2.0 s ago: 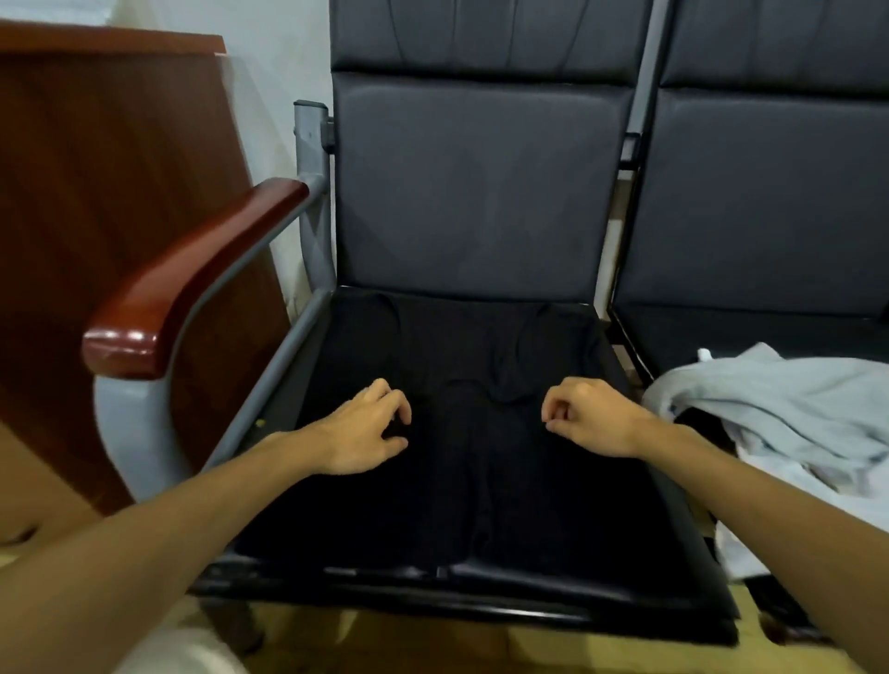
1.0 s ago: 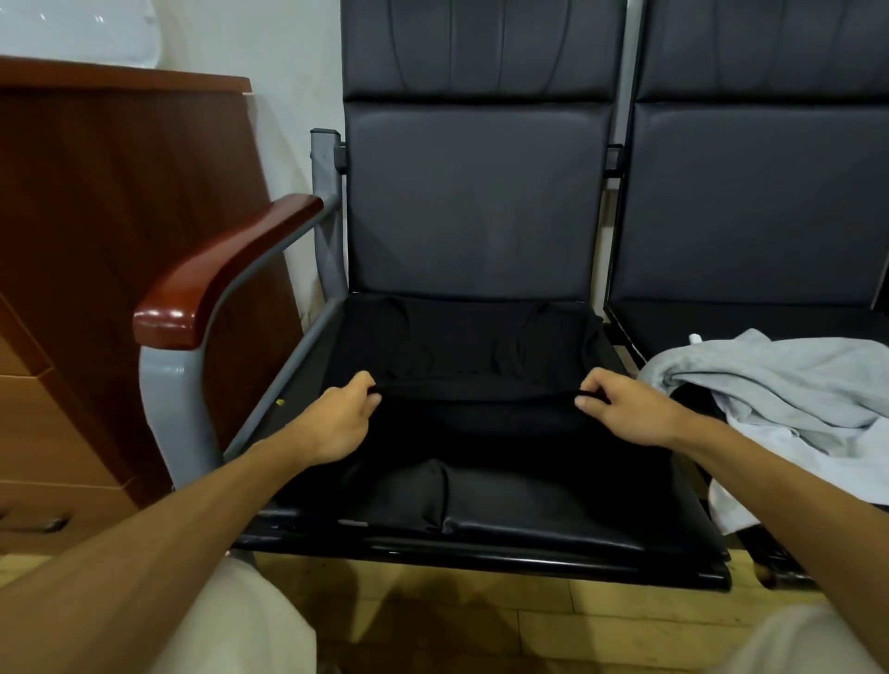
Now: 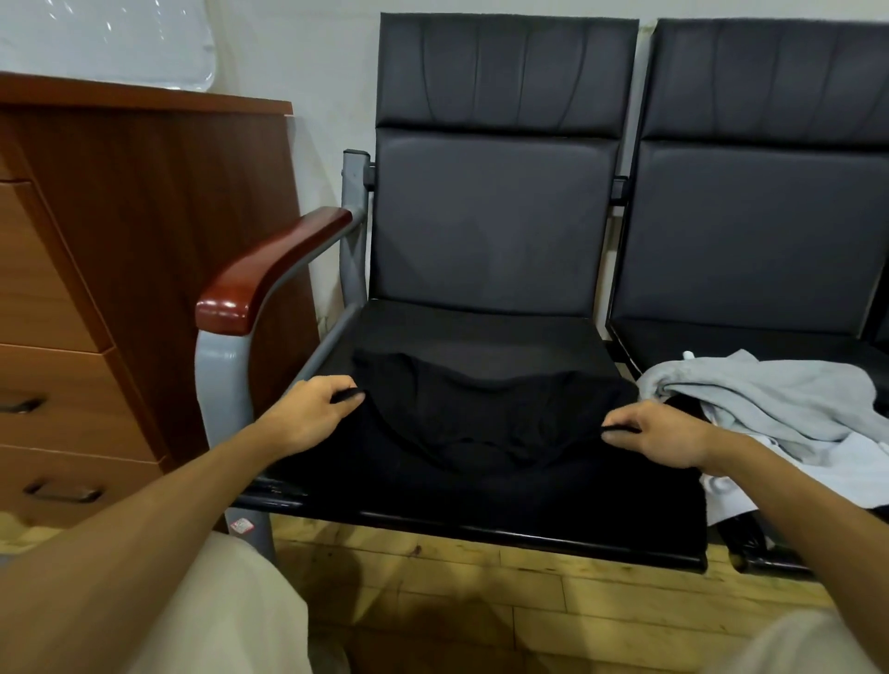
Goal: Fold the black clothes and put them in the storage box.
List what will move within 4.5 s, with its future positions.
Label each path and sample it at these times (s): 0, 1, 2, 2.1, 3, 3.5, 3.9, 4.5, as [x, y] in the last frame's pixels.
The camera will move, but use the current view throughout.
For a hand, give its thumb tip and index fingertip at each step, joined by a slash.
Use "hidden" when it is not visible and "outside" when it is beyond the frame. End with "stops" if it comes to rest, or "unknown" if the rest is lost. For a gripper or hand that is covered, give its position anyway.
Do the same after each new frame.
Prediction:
black garment: [479, 442] [473, 433] [490, 422] [492, 421] [493, 402] [473, 417] [473, 417] [451, 424]
left hand: [363, 393]/[367, 408] [366, 348]/[366, 354] [477, 430]/[486, 410] [487, 427]/[496, 409] [546, 449]/[544, 418] [500, 457]/[498, 428] [396, 384]/[407, 375] [351, 377]/[331, 372]
right hand: [602, 436]/[605, 451] [582, 371]/[582, 381] [648, 395]/[659, 425] [627, 400]/[658, 439] [615, 391]/[629, 396] [636, 424]/[646, 427] [525, 412]/[529, 405] [467, 432]/[465, 407]

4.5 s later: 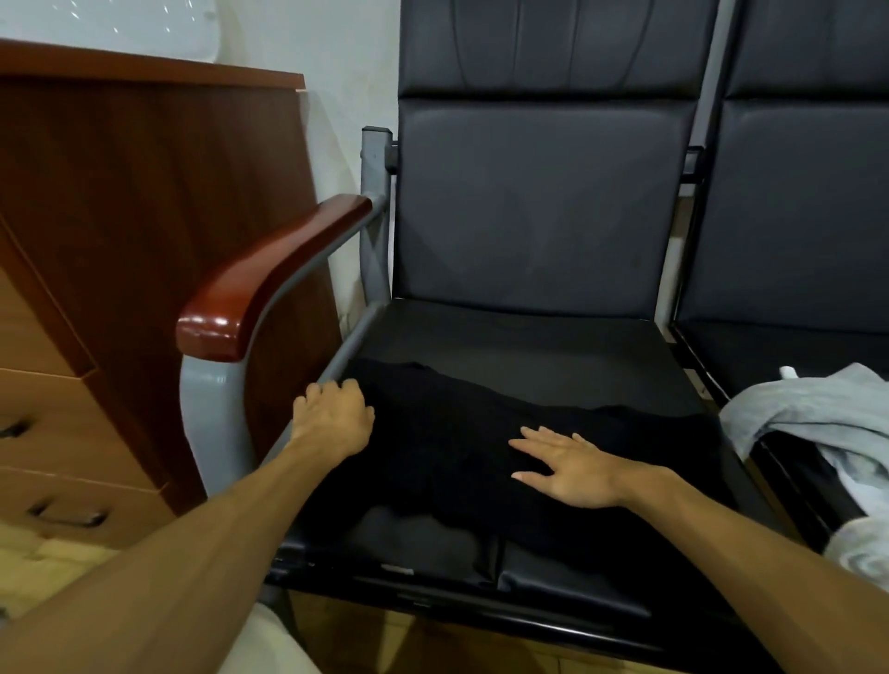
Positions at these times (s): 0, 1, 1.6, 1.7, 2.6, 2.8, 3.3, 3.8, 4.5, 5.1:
black garment: [493, 466] [616, 483] [592, 487] [592, 487] [592, 487] [592, 487] [574, 497] [560, 489] [249, 444] outside
left hand: [370, 401]/[347, 393] [630, 382]/[639, 380] [674, 488]/[676, 469] [638, 534]/[639, 489] [486, 494]/[491, 493] [478, 537]/[484, 530] [511, 442]/[461, 438] [509, 463]/[499, 460] [109, 371]/[125, 351] outside
right hand: [512, 472]/[507, 436] [820, 436]/[797, 402] [793, 447]/[777, 446] [769, 445]/[764, 456] [675, 534]/[673, 532] [678, 606]/[676, 593] [652, 468]/[705, 499] [620, 439]/[642, 438] [352, 362]/[302, 308] outside

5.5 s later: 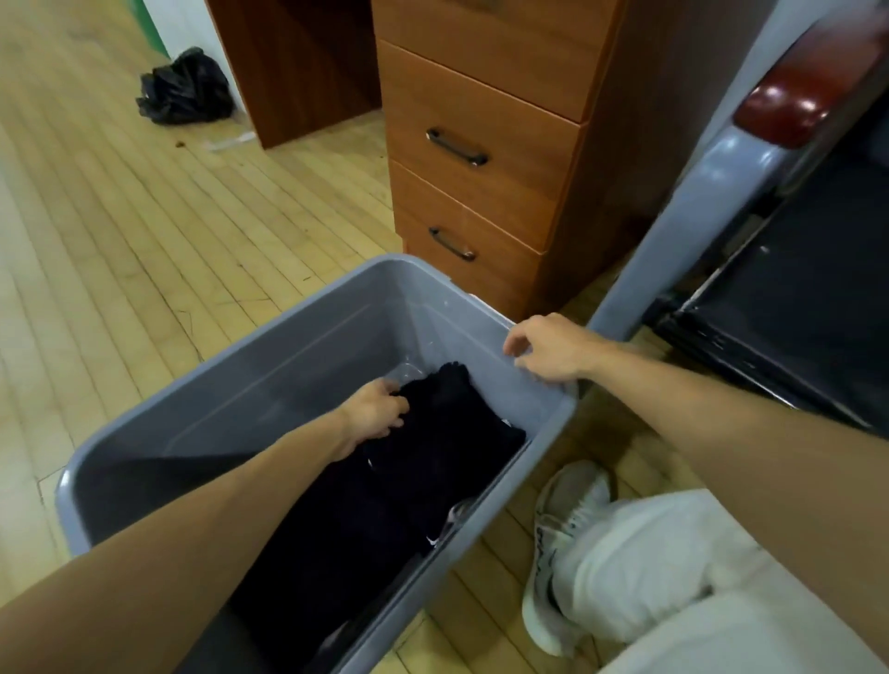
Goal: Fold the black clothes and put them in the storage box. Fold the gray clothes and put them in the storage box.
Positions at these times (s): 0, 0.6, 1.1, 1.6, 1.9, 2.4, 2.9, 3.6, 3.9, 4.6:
black garment: [444, 442] [546, 448] hidden hidden hidden hidden hidden hidden hidden hidden
left hand: [405, 402]/[404, 388] outside outside outside outside unknown
right hand: [516, 357]/[501, 349] outside outside outside outside unknown

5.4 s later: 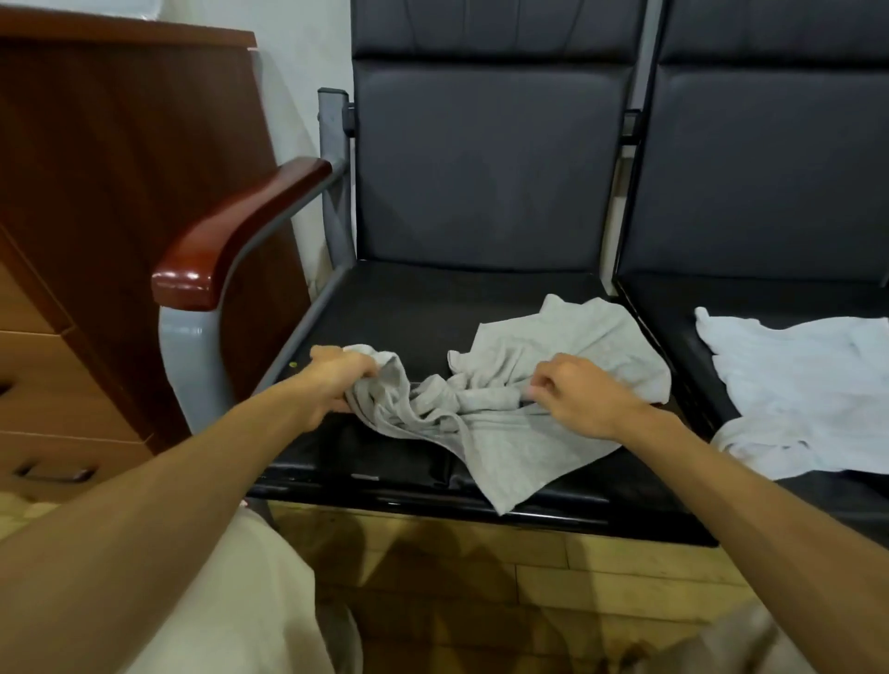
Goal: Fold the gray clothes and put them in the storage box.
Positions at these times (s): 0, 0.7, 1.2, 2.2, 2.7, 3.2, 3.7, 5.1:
gray tank top: [514, 400] [514, 390] [533, 429] [512, 418] [465, 404] [483, 410] [477, 416] [504, 425]
left hand: [376, 368]/[345, 359] [399, 425]/[395, 403] [531, 477]/[508, 496] [427, 351]/[433, 350] [321, 343]/[317, 339] [371, 359]/[365, 328] [375, 403]/[382, 396] [390, 418]/[395, 420]
right hand: [528, 384]/[537, 397] [534, 438]/[527, 448] [539, 439]/[563, 461] [549, 420]/[547, 417] [545, 407]/[557, 415] [568, 418]/[557, 405] [591, 452]/[569, 422] [625, 454]/[594, 427]

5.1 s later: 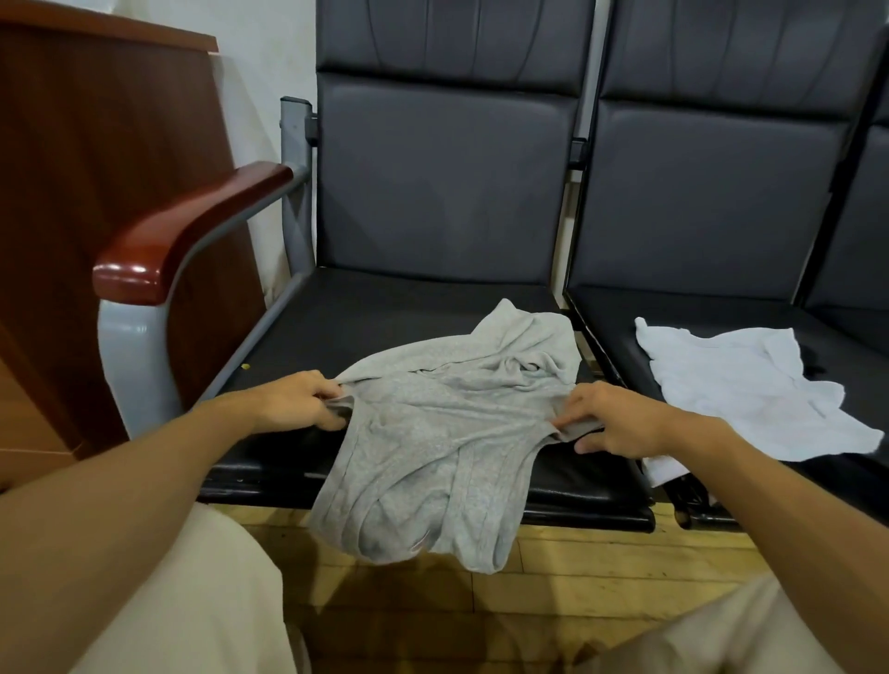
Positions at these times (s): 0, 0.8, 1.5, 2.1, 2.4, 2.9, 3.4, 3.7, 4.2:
gray tank top: [458, 424] [434, 424] [425, 415] [438, 412] [445, 417] [430, 419] [436, 414] [443, 420] [469, 447]
left hand: [346, 419]/[351, 421] [315, 361]/[325, 363] [311, 329]/[319, 345] [313, 344]/[318, 357] [315, 369]/[314, 382] [305, 356]/[298, 370] [314, 356]/[317, 366] [351, 340]/[349, 354] [397, 269]/[416, 300]
right hand: [571, 450]/[544, 426] [529, 403]/[534, 406] [514, 363]/[502, 374] [537, 384]/[529, 400] [546, 393]/[544, 406] [550, 402]/[549, 414] [549, 371]/[582, 393] [545, 361]/[567, 392] [509, 363]/[511, 401]

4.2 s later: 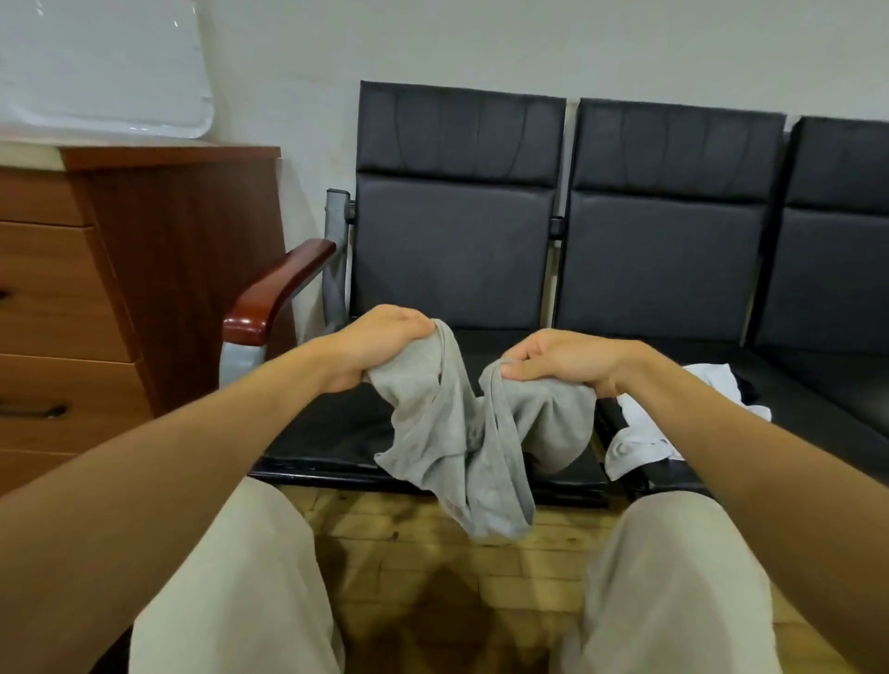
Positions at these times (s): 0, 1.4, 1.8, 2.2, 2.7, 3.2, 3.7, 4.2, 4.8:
gray tank top: [475, 424] [473, 478] [460, 515] [445, 516] [435, 515] [444, 496] [447, 485] [451, 444] [447, 432]
left hand: [433, 323]/[443, 340] [372, 376]/[362, 391] [366, 369]/[355, 379] [363, 350]/[371, 358] [312, 358]/[312, 369] [308, 350]/[308, 355] [361, 356]/[353, 362] [376, 314]/[371, 321] [386, 333]/[382, 326]
right hand: [497, 375]/[498, 396] [534, 428]/[537, 440] [556, 366]/[550, 394] [564, 398]/[560, 409] [584, 400]/[564, 411] [581, 370]/[578, 390] [529, 347]/[530, 379] [521, 337]/[523, 343] [508, 339]/[498, 331]

